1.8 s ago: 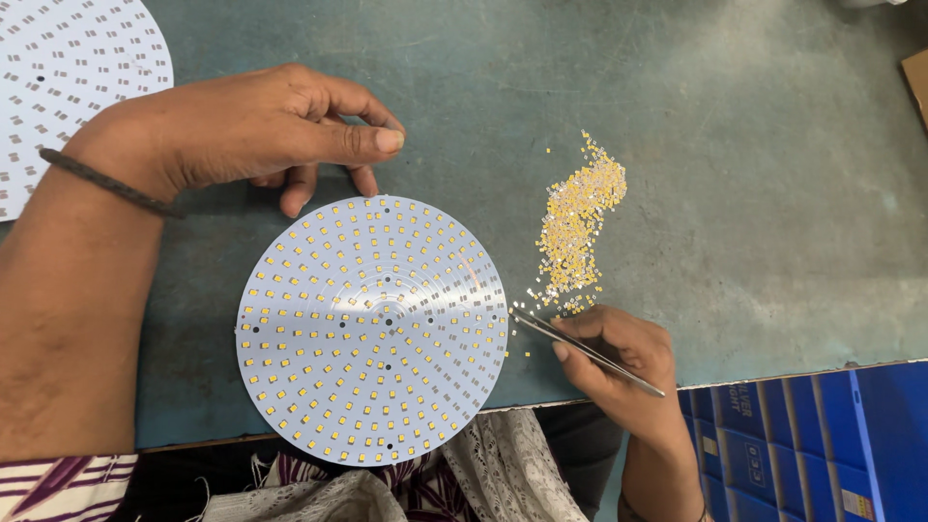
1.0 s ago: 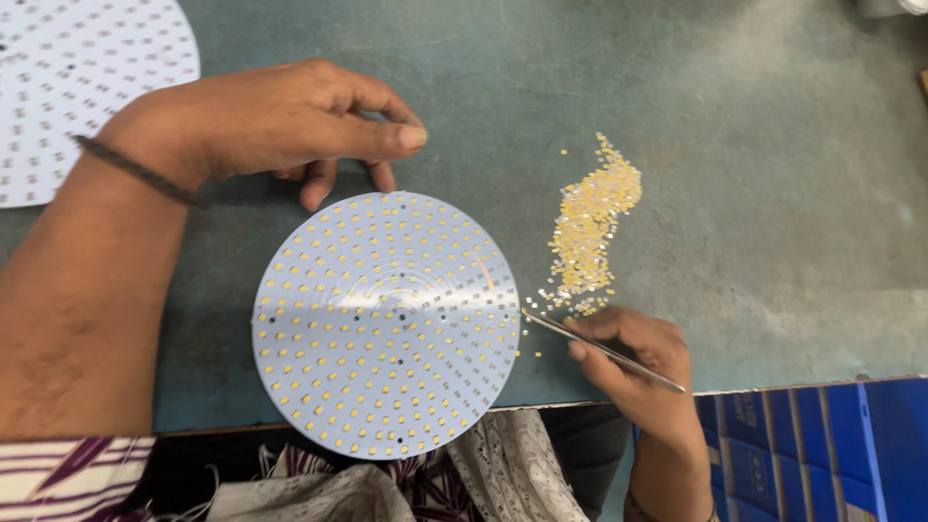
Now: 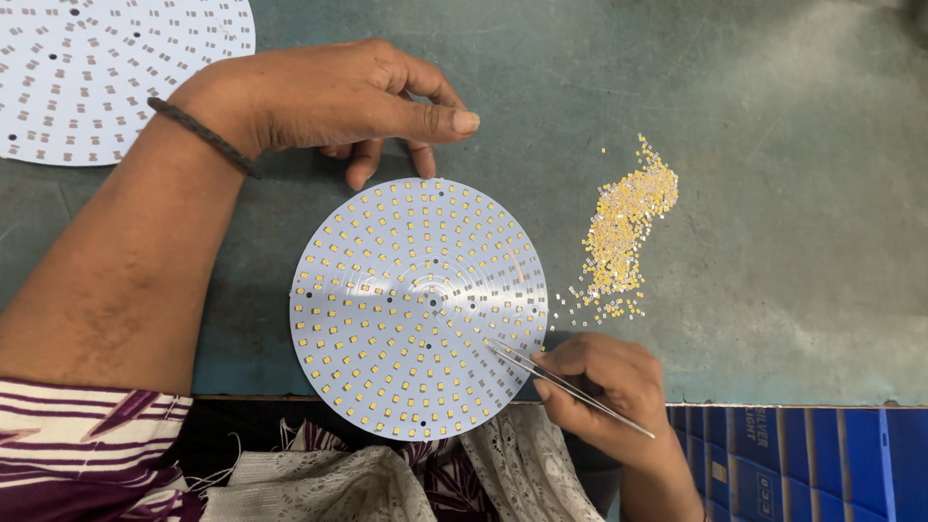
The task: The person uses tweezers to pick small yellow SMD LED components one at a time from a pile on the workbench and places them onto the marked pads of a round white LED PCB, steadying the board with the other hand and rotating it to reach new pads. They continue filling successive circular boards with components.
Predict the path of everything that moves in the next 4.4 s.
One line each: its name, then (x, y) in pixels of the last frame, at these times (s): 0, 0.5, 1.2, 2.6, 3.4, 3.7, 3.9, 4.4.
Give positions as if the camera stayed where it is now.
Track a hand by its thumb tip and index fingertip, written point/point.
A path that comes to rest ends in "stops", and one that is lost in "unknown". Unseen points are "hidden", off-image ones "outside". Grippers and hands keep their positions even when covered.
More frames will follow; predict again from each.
metal tweezers: (571, 390) (567, 388) (636, 366) (574, 387) (638, 407) stops
round white LED circuit board: (419, 309) (416, 311) (407, 317) (423, 337) (407, 351) stops
small yellow LED chip: hidden hidden (569, 312) (485, 352) hidden hidden hidden hidden
left hand: (464, 132)/(453, 135) (459, 134)/(454, 133) (454, 143)/(447, 135) (506, 180)/(489, 179) (461, 166)/(459, 157) (465, 170)/(454, 155) (457, 169)/(451, 156) (454, 168)/(448, 156)
right hand: (539, 383)/(554, 371) (537, 385)/(550, 369) (605, 347)/(617, 339) (539, 386)/(548, 371) (603, 396)/(624, 393) (596, 402)/(613, 390) (599, 400)/(617, 390) (602, 394)/(621, 387)

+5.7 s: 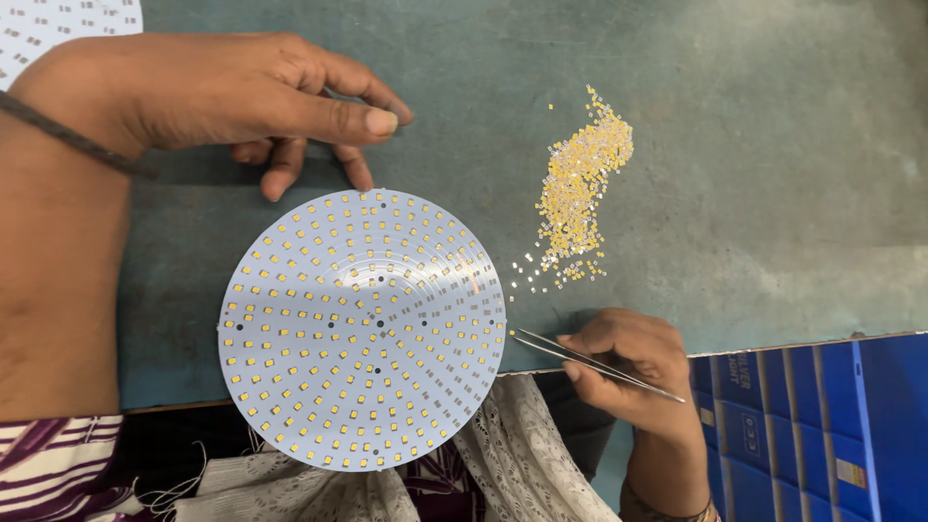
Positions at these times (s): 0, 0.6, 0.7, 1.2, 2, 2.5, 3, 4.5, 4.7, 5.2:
metal tweezers: (599, 367) (557, 379) (548, 378) (621, 337) (621, 342) (612, 338) (553, 392) (593, 339) (595, 363) (565, 416)
small yellow LED chip: (512, 332) (466, 349) (459, 350) hidden hidden hidden hidden hidden hidden hidden
small yellow LED chip: hidden hidden hidden hidden hidden (542, 286) (465, 354) hidden hidden hidden
small yellow LED chip: hidden hidden hidden hidden hidden hidden hidden (530, 278) (521, 308) (480, 373)
right hand: (564, 361)/(583, 353) (522, 376)/(535, 364) (511, 376)/(527, 366) (587, 319)/(591, 311) (588, 324)/(601, 320) (584, 326)/(595, 316) (515, 380)/(535, 377) (567, 321)/(580, 313) (560, 344)/(579, 344) (525, 401)/(553, 402)

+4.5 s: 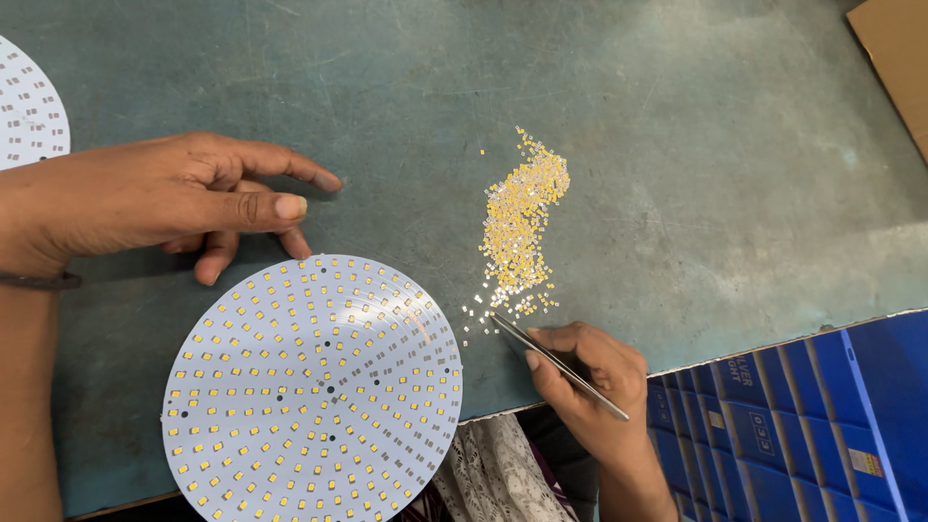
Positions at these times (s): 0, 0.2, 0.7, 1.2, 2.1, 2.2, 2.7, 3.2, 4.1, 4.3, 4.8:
metal tweezers: (560, 367) (562, 393) (536, 453) (579, 384) (570, 363) (573, 365) (557, 429) (578, 394) stops
small yellow LED chip: (490, 313) (483, 345) (448, 418) hidden hidden hidden hidden hidden hidden hidden hidden
right hand: (532, 352)/(544, 342) (526, 377)/(544, 374) (495, 441)/(524, 439) (548, 361)/(554, 355) (542, 346)/(555, 339) (541, 351)/(553, 346) (519, 426)/(541, 418) (541, 384)/(552, 372) (547, 385)/(567, 381) stops

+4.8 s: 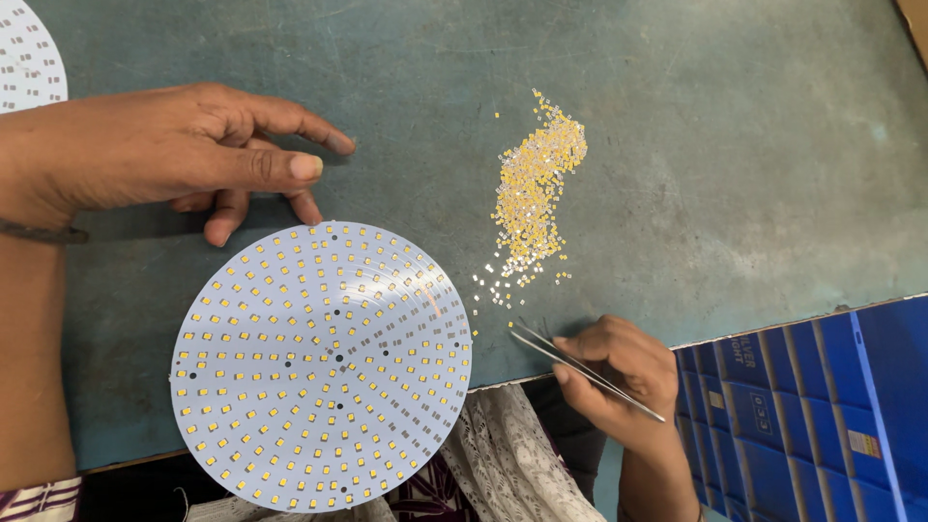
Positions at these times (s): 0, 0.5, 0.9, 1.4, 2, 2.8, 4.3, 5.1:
metal tweezers: (589, 373) (588, 372) (555, 433) (576, 394) (558, 369) (548, 440) (585, 420) (553, 363)
round white LED circuit board: (322, 367) (324, 364) (331, 357) (329, 362) (327, 364) (332, 357) (332, 357) (306, 287)
small yellow LED chip: (510, 323) (510, 329) (468, 389) hidden hidden hidden hidden hidden
small yellow LED chip: (474, 332) (474, 332) (474, 332) (474, 332) (476, 330) (455, 407) hidden hidden
left hand: (333, 171)/(343, 147) (326, 169)/(343, 145) (323, 159)/(345, 140) (331, 163)/(356, 140) (330, 169)/(349, 143) (325, 164)/(344, 142) (325, 163)/(340, 136) (208, 62)/(236, 68)
right hand: (555, 362)/(574, 354) (555, 362)/(570, 351) (514, 415)/(535, 410) (539, 378)/(554, 371) (523, 362)/(542, 348) (505, 427)/(528, 418) (544, 414)/(555, 399) (567, 369)/(543, 365)

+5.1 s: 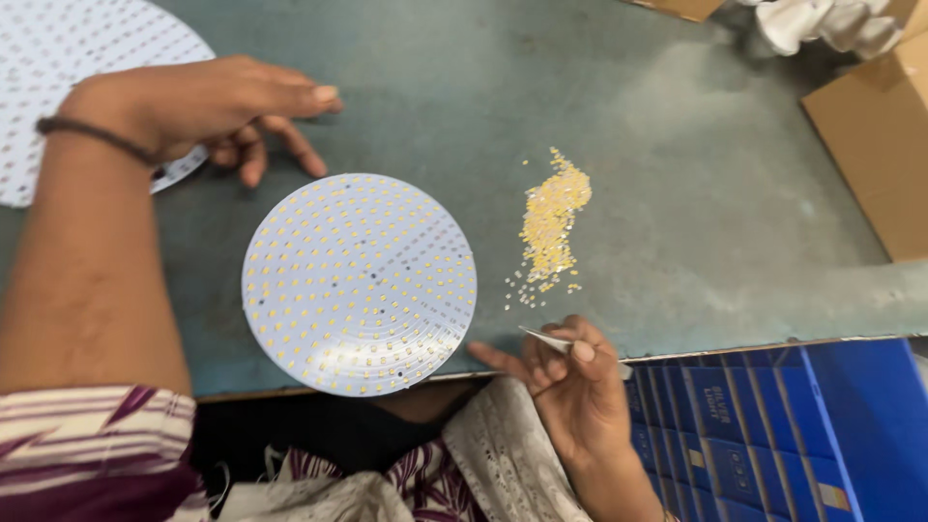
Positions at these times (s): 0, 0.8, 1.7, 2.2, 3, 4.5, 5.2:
metal tweezers: (570, 348) (586, 360) (569, 374) (544, 376) (600, 344) (607, 349) (596, 348)
round white LED circuit board: (360, 284) (332, 318) (359, 302) (359, 302) (331, 331) (343, 335) (341, 337)
small yellow LED chip: hidden (526, 311) (498, 334) (469, 345) hidden hidden hidden
left hand: (333, 101)/(331, 111) (309, 110)/(309, 130) (320, 100)/(332, 120) (329, 102)/(338, 119) (338, 140)/(336, 150) (356, 147)/(364, 156) (361, 153)/(356, 153)
right hand: (582, 352)/(561, 351) (560, 344)/(573, 340) (537, 360)/(548, 356) (514, 372)/(529, 363) (575, 332)/(583, 327) (585, 329)/(588, 325) (573, 335)/(583, 330)

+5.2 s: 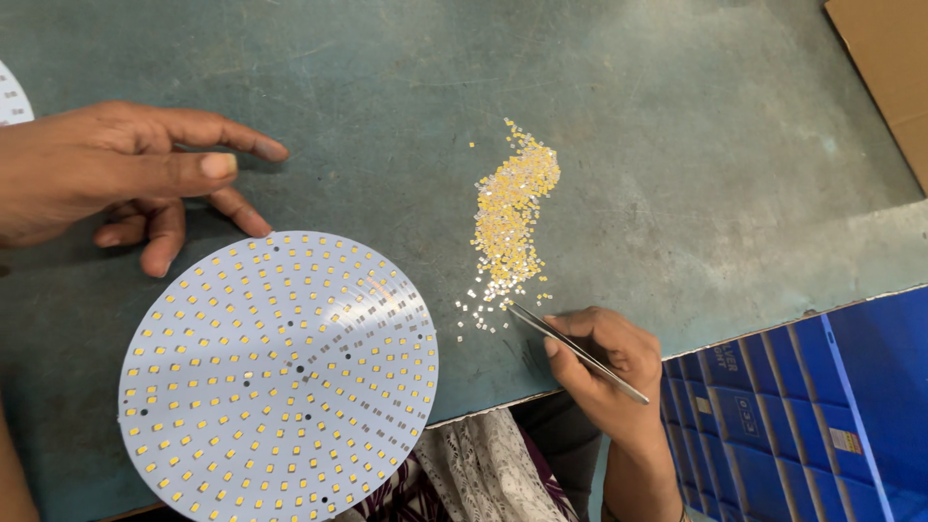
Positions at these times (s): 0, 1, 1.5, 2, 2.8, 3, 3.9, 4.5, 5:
metal tweezers: (579, 352) (523, 438) (573, 354) (572, 355) (503, 416) (510, 417) (567, 361) (555, 362) (555, 362)
round white LED circuit board: (278, 380) (298, 366) (279, 379) (283, 377) (306, 362) (300, 368) (289, 378) stops
left hand: (257, 161)/(268, 151) (254, 156)/(287, 153) (246, 158)/(267, 156) (256, 162)/(261, 158) (259, 153)/(291, 146) (259, 154)/(296, 143) (254, 164)/(277, 157) (257, 165)/(273, 158) (259, 168)/(291, 151)
right hand: (552, 339)/(562, 332) (480, 430)/(503, 418) (547, 342)/(557, 333) (545, 342)/(553, 332) (464, 413)/(483, 400) (474, 413)/(487, 399) (533, 346)/(547, 342) (524, 355)/(535, 342) (524, 355)/(533, 342)

